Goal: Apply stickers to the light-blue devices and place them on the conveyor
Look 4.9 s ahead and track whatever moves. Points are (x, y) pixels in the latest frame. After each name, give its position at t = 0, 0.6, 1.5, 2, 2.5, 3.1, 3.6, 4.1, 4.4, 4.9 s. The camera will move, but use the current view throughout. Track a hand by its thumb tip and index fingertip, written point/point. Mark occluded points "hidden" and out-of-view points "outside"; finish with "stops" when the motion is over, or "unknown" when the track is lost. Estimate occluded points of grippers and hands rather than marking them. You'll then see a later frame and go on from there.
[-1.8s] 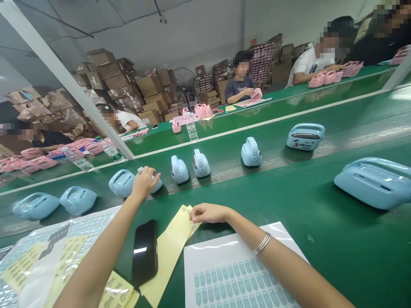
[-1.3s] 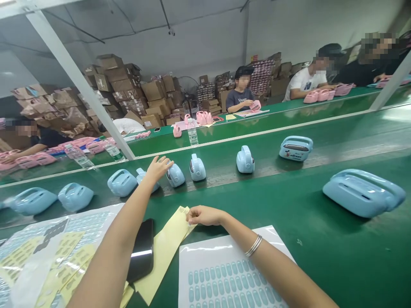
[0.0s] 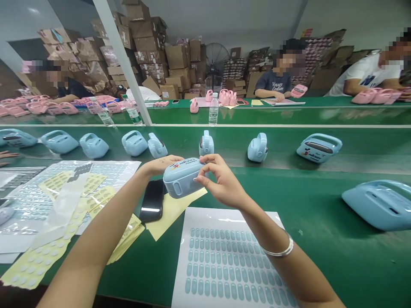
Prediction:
light-blue Mickey device with handle: (184, 177) (173, 180) (183, 216) (190, 216) (200, 219) (213, 222) (206, 232) (204, 252) stops
left hand: (186, 169)/(189, 170) (174, 171)/(180, 171) (170, 198)/(176, 188) (182, 205)/(176, 196) unknown
right hand: (197, 177)/(200, 179) (215, 168)/(217, 171) (194, 175)/(194, 168) (263, 290)/(257, 276) outside/(275, 305) outside/(272, 307) (267, 285)/(260, 280) (227, 253)/(230, 254) (228, 252)/(231, 255) (225, 256)/(229, 257)

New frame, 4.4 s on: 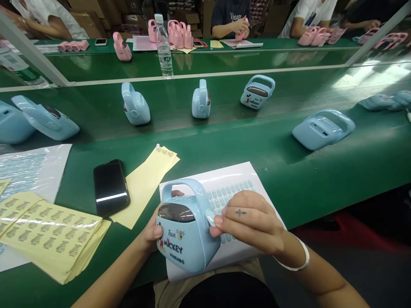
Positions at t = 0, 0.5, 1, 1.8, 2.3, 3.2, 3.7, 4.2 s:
light-blue Mickey device with handle: (187, 228) (186, 227) (184, 223) (169, 181) (161, 212) (161, 211) (161, 210) (152, 208)
left hand: (163, 231)/(184, 194) (162, 229)/(181, 213) (163, 226)/(183, 215) (171, 236)/(144, 176) (180, 218)/(160, 210) (180, 223)/(169, 224) (179, 221)/(168, 222) (178, 217)/(157, 214)
right hand: (212, 219)/(216, 223) (211, 225)/(215, 225) (212, 219)/(208, 221) (216, 193)/(187, 163) (173, 218)/(183, 211) (176, 220)/(183, 225) (173, 221)/(189, 225) (162, 242)/(168, 217)

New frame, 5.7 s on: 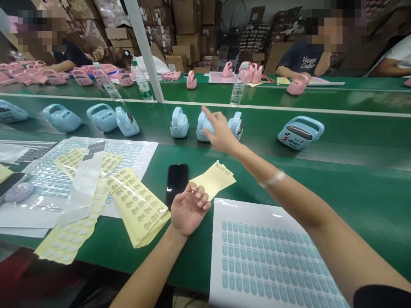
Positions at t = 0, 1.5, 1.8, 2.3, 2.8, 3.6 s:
light-blue Mickey device with handle: (205, 127) (210, 134) stops
left hand: (190, 191)/(194, 192) (229, 225)/(230, 224) (229, 224)/(229, 223) (263, 240)/(259, 219) (271, 251)/(277, 237) (225, 196)/(232, 194)
right hand: (208, 132)/(205, 115) (249, 225)/(226, 227) (249, 225)/(225, 229) (269, 240)/(259, 235) (271, 243)/(255, 254) (234, 127)/(224, 115)

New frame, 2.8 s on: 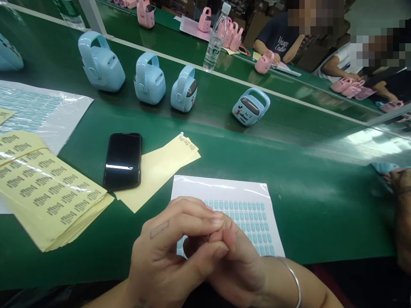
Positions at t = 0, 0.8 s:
left hand: (223, 242)/(233, 229) (181, 175)/(190, 172)
right hand: (224, 237)/(205, 245) (201, 91)/(189, 71)

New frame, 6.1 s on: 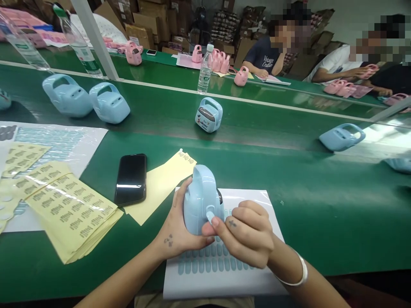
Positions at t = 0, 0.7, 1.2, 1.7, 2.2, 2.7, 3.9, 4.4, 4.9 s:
light-blue Mickey device with handle: (203, 202) (196, 195) (190, 192) (141, 165) (133, 160) (134, 159) (121, 164) (117, 162) (131, 163)
light-blue oval sticker: (210, 216) (208, 202) (198, 197) hidden hidden hidden hidden hidden hidden
left hand: (209, 235)/(191, 179) (205, 221)/(180, 178) (202, 216)/(174, 177) (128, 177)/(145, 153) (126, 169)/(145, 151) (128, 169)/(145, 151) (104, 170)/(138, 151) (99, 170)/(136, 151) (117, 165)/(146, 154)
right hand: (209, 221)/(216, 228) (206, 206)/(212, 214) (192, 232)/(198, 202) (189, 155)/(184, 151) (182, 157)/(183, 158) (176, 149)/(177, 147) (154, 162)/(158, 165) (176, 150)/(177, 152) (180, 154)/(181, 154)

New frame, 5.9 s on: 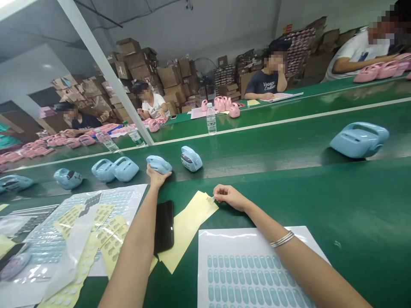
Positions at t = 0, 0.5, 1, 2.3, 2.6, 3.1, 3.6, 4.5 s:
light-blue Mickey device with handle: (159, 165) (146, 168) stops
light-blue Mickey device with handle: (191, 159) (191, 160) (188, 178) (183, 193) (179, 196) (180, 200) (174, 220) (183, 223)
left hand: (173, 171)/(150, 162) (191, 151)/(193, 146) (187, 159)/(188, 161) (191, 174)/(192, 177) (185, 176)/(183, 180) (183, 188)/(185, 188) (178, 190)/(179, 185) (194, 214)/(187, 192)
right hand: (213, 197)/(217, 197) (213, 195)/(216, 195) (208, 190)/(212, 188) (199, 205)/(199, 212) (197, 201)/(198, 204) (190, 219)/(186, 226) (206, 192)/(207, 192) (212, 198)/(207, 193)

